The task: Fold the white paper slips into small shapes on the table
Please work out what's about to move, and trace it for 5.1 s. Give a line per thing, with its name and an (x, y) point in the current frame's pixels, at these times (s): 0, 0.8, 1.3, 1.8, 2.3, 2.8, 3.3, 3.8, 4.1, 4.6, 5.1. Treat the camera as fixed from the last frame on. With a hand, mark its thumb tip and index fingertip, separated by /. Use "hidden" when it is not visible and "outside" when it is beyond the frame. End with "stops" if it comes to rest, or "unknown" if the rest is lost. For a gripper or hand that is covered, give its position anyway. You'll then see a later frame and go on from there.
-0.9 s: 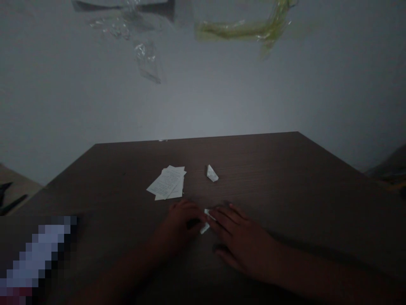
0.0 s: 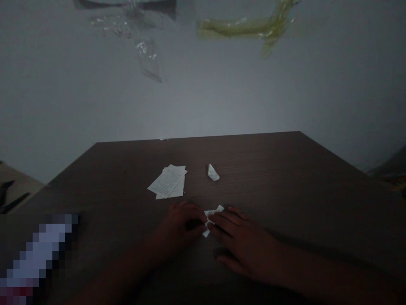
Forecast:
left hand: (201, 227)/(206, 225) (200, 230)/(203, 226) (199, 230)/(207, 223) (201, 232)/(214, 227) (201, 232)/(213, 226) (196, 242)/(211, 230) (199, 251)/(215, 226) (197, 250)/(210, 237) (201, 230)/(204, 235) (198, 222)/(211, 210) (198, 224)/(213, 211)
right hand: (214, 261)/(203, 227) (220, 236)/(214, 216) (222, 230)/(213, 214) (223, 230)/(214, 212) (224, 234)/(215, 211) (225, 232)/(219, 203) (222, 236)/(214, 216) (228, 222)/(221, 204) (226, 217)/(222, 209) (222, 219)/(215, 204) (221, 224)/(210, 207)

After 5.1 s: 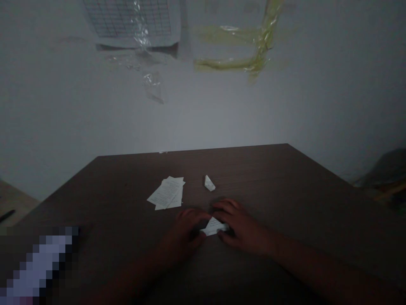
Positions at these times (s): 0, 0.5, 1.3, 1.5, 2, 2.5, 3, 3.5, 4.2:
left hand: (197, 235)/(211, 222) (196, 238)/(206, 233) (199, 232)/(207, 235) (199, 232)/(206, 234) (199, 229)/(206, 232) (201, 233)/(207, 234) (199, 227)/(207, 228) (199, 227)/(207, 228) (196, 227)/(201, 229)
right hand: (219, 235)/(208, 218) (221, 230)/(215, 225) (216, 235)/(211, 230) (216, 235)/(213, 235) (217, 235)/(212, 232) (215, 234)/(210, 231) (221, 224)/(223, 224) (221, 227)/(221, 225) (220, 226)/(222, 231)

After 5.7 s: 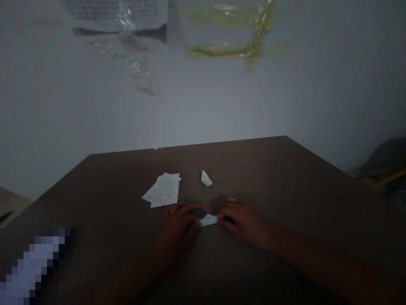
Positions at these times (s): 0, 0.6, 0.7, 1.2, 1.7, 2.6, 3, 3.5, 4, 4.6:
left hand: (193, 223)/(198, 226) (193, 227)/(203, 225) (195, 232)/(207, 231) (198, 233)/(211, 234) (199, 244)/(213, 238) (202, 241)/(207, 243) (198, 234)/(209, 221) (198, 235)/(210, 225) (199, 233)/(212, 227) (198, 246)/(211, 229)
right hand: (221, 220)/(218, 225) (219, 225)/(214, 221) (219, 224)/(213, 218) (210, 234)/(209, 214) (210, 231)/(208, 216) (216, 210)/(214, 204) (215, 223)/(212, 214) (215, 222)/(214, 219) (216, 225)/(216, 226) (213, 237)/(210, 227)

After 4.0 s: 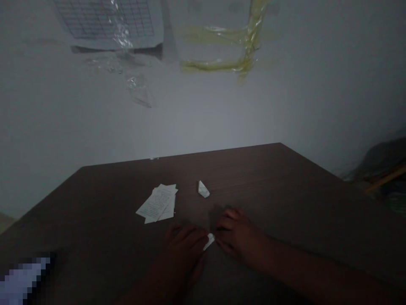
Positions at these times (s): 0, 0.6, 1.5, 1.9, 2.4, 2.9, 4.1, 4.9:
folded white paper slip: (209, 240) (210, 238) (212, 245) (214, 248) (209, 247) (208, 244) (208, 244) (209, 238)
left hand: (198, 249)/(212, 242) (197, 265)/(211, 243) unknown
right hand: (216, 239)/(216, 241) (213, 254)/(210, 242) (224, 238)/(211, 231) (224, 245)/(214, 239) (222, 245)/(217, 242) (221, 254)/(217, 244) (215, 240)/(215, 239) (217, 234)/(219, 239)

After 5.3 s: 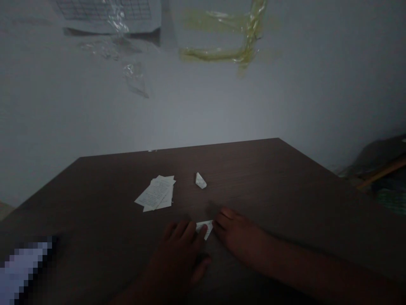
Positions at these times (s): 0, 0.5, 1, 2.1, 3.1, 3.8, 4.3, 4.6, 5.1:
folded white paper slip: (206, 227) (206, 227) (198, 220) (198, 229) (205, 251) (205, 235) (206, 235) (207, 235) (204, 238)
left hand: (201, 255)/(207, 230) (202, 255)/(207, 230) (194, 256)/(203, 229) (186, 243)/(199, 223) (199, 253)/(205, 244) (198, 240)/(205, 224) (197, 240)/(206, 222) (196, 239)/(207, 221) (194, 241)/(207, 227)
right hand: (216, 236)/(215, 234) (212, 249)/(205, 240) (202, 273)/(194, 251) (209, 234)/(201, 226) (213, 234)/(200, 241) (209, 232)/(202, 225) (208, 234)/(200, 221) (206, 230)/(202, 227) (206, 233)/(204, 232)

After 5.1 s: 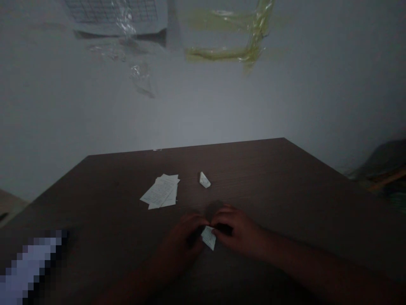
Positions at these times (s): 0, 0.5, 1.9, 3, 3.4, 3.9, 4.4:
left hand: (198, 240)/(211, 227) (195, 246)/(216, 238) unknown
right hand: (211, 232)/(209, 231) (217, 236)/(211, 240) (217, 249)/(217, 246) (216, 246)/(215, 246) (214, 229)/(214, 231) (215, 239)/(213, 229) (216, 231)/(214, 231)

